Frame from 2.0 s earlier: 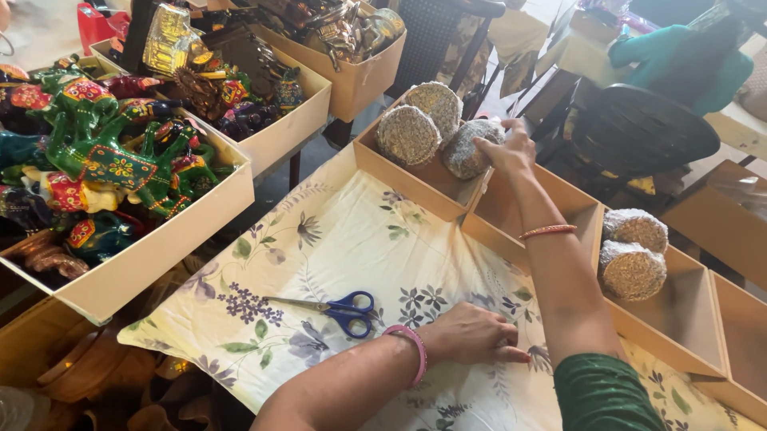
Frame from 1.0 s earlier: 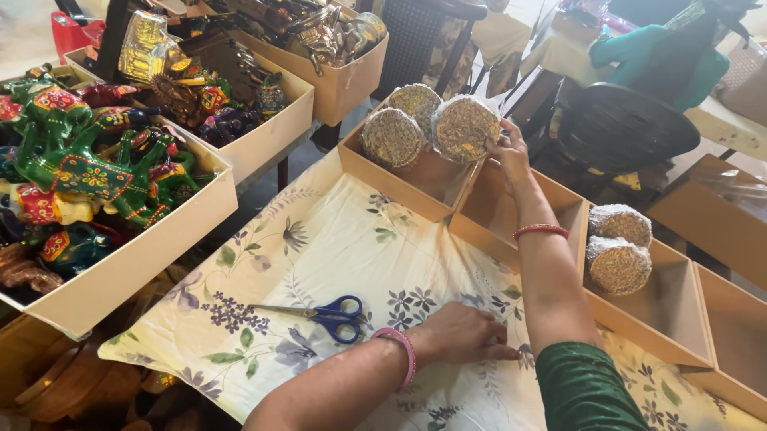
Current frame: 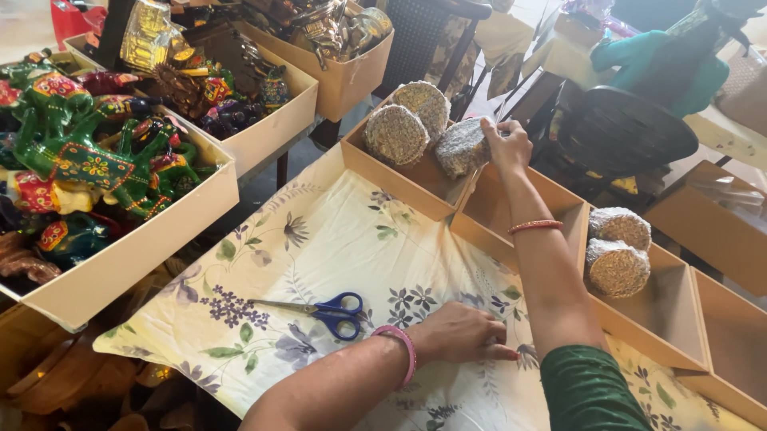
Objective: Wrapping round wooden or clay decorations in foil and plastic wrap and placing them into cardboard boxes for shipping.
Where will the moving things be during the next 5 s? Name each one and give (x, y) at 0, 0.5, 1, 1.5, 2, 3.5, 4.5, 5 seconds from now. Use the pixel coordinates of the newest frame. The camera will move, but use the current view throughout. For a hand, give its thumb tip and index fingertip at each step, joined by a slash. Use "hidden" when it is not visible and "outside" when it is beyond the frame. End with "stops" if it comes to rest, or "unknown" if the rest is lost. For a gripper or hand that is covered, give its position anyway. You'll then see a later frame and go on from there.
bubble-wrapped round bundle: (463, 147) (457, 150) (466, 149) (593, 164) stops
pale patterned wiping cloth: hidden hidden hidden outside outside (689, 393) (757, 418) outside
round brown wooden coaster holder: hidden hidden hidden hidden hidden (199, 416) (623, 334) (628, 341)
left hand: (514, 360)/(494, 348) (514, 357)/(496, 345) (515, 358)/(495, 346) (506, 353)/(496, 341) (470, 338)/(462, 312) outside/(210, 412) (583, 300)/(611, 306) (584, 306)/(606, 312)
right hand: (482, 123)/(499, 130) (469, 131)/(494, 131) (484, 130)/(508, 133) (541, 413)/(546, 384) outside (671, 388)/(668, 367) (651, 398)/(654, 378) (644, 411)/(649, 387)

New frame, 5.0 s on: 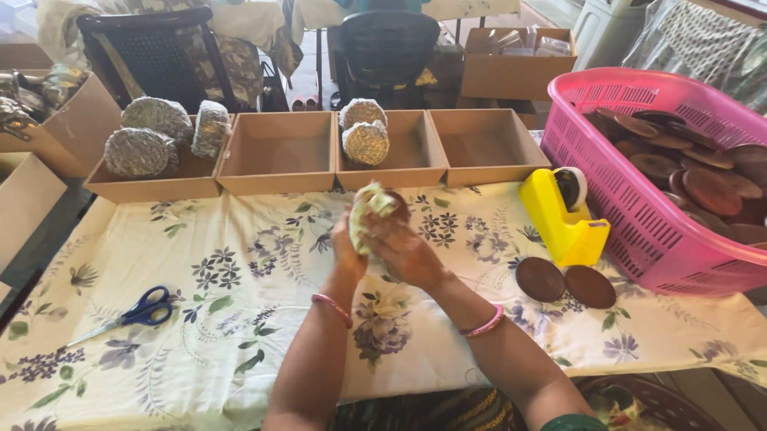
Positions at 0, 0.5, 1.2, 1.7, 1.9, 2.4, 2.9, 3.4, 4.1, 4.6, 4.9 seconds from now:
pale patterned wiping cloth: (369, 213) (387, 201) (425, 219) (409, 208) (400, 205) (409, 195) (420, 213) (390, 210) (380, 246) (388, 244) (386, 226)
round brown wooden coaster holder: (386, 212) (382, 227) (405, 226) (400, 235) (379, 215) (389, 218) (407, 236) (377, 237) (378, 224) stops
left hand: (346, 208)/(363, 203) (356, 212)/(388, 201) (403, 227)/(406, 223) (387, 219)/(393, 230) (350, 212)/(365, 210) (369, 215)/(371, 211) (394, 223)/(402, 237) (353, 212)/(390, 211) (355, 214)/(367, 216) (360, 209)/(380, 194) (363, 212)/(376, 194)
right hand: (379, 249)/(362, 234) (383, 248)/(374, 218) (433, 208)/(421, 201) (415, 224)/(406, 209) (399, 222)/(402, 205) (409, 213)/(422, 178) (419, 215)/(415, 201) (372, 248)/(369, 221) (384, 253)/(388, 231) (386, 246)/(382, 231) (372, 258)/(377, 218)

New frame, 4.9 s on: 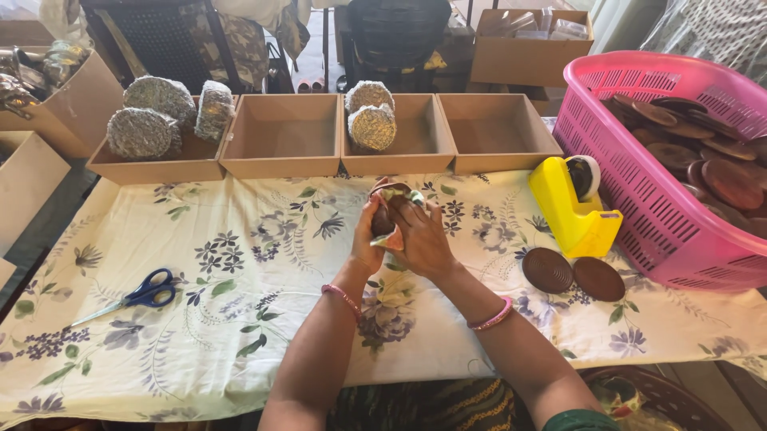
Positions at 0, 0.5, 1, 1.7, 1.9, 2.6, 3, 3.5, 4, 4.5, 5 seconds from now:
pale patterned wiping cloth: (397, 212) (410, 230) (426, 211) (417, 213) (411, 205) (416, 205) (418, 199) (416, 198) (434, 205) (431, 197) (423, 196)
round brown wooden coaster holder: (386, 210) (394, 215) (400, 226) (385, 210) (393, 216) (397, 225) (400, 224) (403, 226) (411, 208) (408, 209) (401, 214)
left hand: (374, 198)/(386, 180) (388, 201)/(387, 181) (388, 206)/(406, 196) (368, 196)/(381, 178) (390, 211)/(388, 184) (404, 224)/(399, 181) (401, 223)/(400, 181) (404, 232)/(403, 201) (411, 228)/(402, 192) (421, 226)/(411, 194) (402, 222)/(408, 191)
right hand: (382, 245)/(387, 205) (415, 218)/(408, 223) (429, 209)/(428, 204) (421, 213)/(423, 212) (419, 213)/(416, 190) (421, 213)/(422, 184) (418, 209)/(424, 182) (413, 212)/(406, 192) (427, 207)/(433, 182) (430, 204)/(435, 181) (418, 209)/(423, 182)

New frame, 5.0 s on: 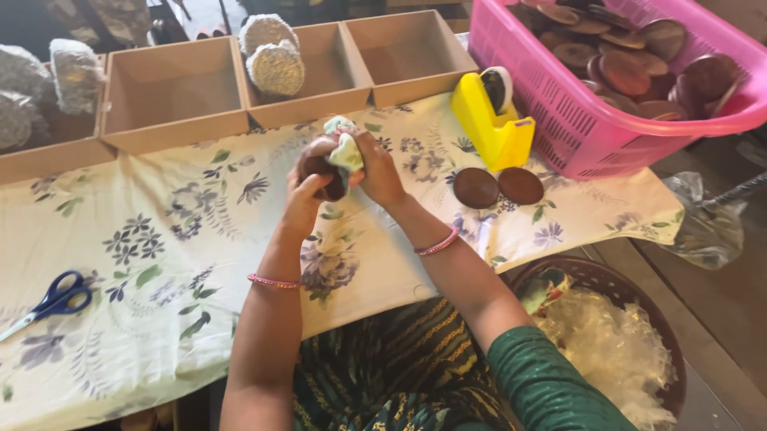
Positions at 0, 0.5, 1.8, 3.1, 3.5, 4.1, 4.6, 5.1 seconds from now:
pale patterned wiping cloth: (345, 146) (321, 175) (336, 182) (333, 159) (318, 149) (302, 150) (325, 144) (327, 145)
round brown wooden coaster holder: (325, 170) (318, 167) (324, 169) (304, 164) (317, 175) (303, 177) (313, 170) (316, 165)
left hand: (328, 178)/(327, 143) (297, 153)/(309, 131) (322, 168)/(316, 131) (300, 163)/(287, 124) (305, 170)/(305, 141) (292, 168)/(290, 148) (298, 172)/(300, 148) (302, 165)/(301, 143)
right hand: (343, 161)/(341, 129) (331, 181)/(321, 165) (338, 168)/(328, 145) (330, 168)/(326, 144) (329, 165)/(313, 133) (316, 180)/(298, 145) (338, 159)/(329, 138) (340, 155)/(330, 133)

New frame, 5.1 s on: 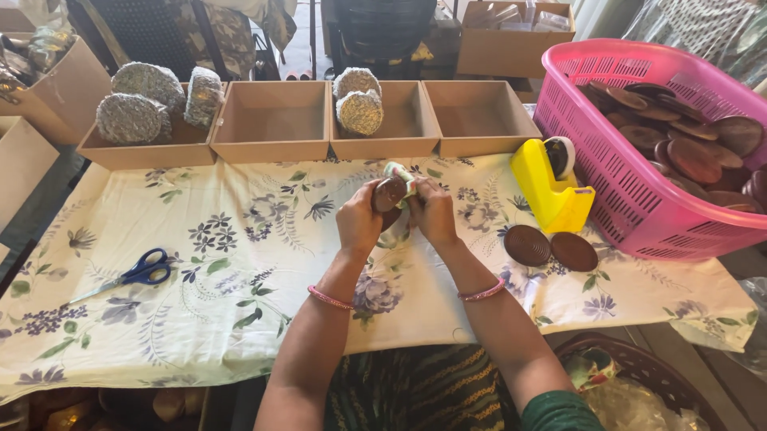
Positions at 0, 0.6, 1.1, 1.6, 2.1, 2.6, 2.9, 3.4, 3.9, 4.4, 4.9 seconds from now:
pale patterned wiping cloth: (401, 186) (404, 181) (398, 175) (397, 172) (417, 172) (411, 181) (412, 183) (410, 191) (409, 185) (408, 196) (407, 191)
round brown wooden coaster holder: (388, 201) (392, 202) (391, 203) (392, 204) (400, 201) (404, 205) (402, 203) (389, 199) (394, 204) stops
left hand: (376, 199)/(380, 180) (385, 201)/(384, 179) (380, 203)/(384, 182) (379, 205)/(383, 185) (394, 206)/(390, 175) (395, 207)/(393, 175) (392, 201)/(389, 171) (380, 200)/(375, 173) (384, 199)/(383, 179) (385, 203)/(385, 182) (385, 207)/(385, 182)

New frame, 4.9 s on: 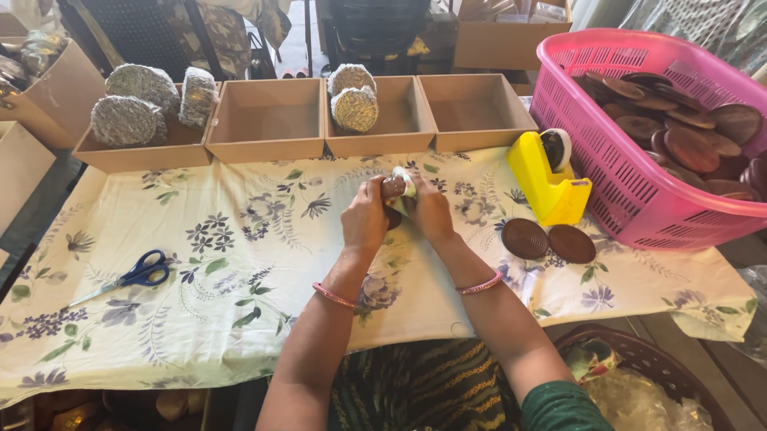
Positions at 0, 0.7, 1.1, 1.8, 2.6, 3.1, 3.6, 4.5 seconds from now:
pale patterned wiping cloth: (404, 188) (414, 198) (396, 176) (381, 189) (379, 193) (384, 223) (398, 199) (396, 190)
round brown wooden coaster holder: (392, 200) (392, 202) (376, 194) (384, 199) (380, 197) (381, 193) (381, 196) (384, 199)
left hand: (382, 204)/(381, 179) (397, 200)/(390, 181) (375, 182)/(379, 166) (362, 178)/(382, 168) (362, 179)/(383, 179) (368, 180)/(376, 164) (358, 181)/(374, 166) (378, 195)/(381, 164)
right hand: (407, 196)/(404, 170) (403, 191)/(406, 182) (396, 192)/(408, 168) (387, 203)/(389, 188) (390, 205)/(385, 189) (387, 216)/(382, 214) (396, 199)/(388, 183) (394, 202)/(389, 185)

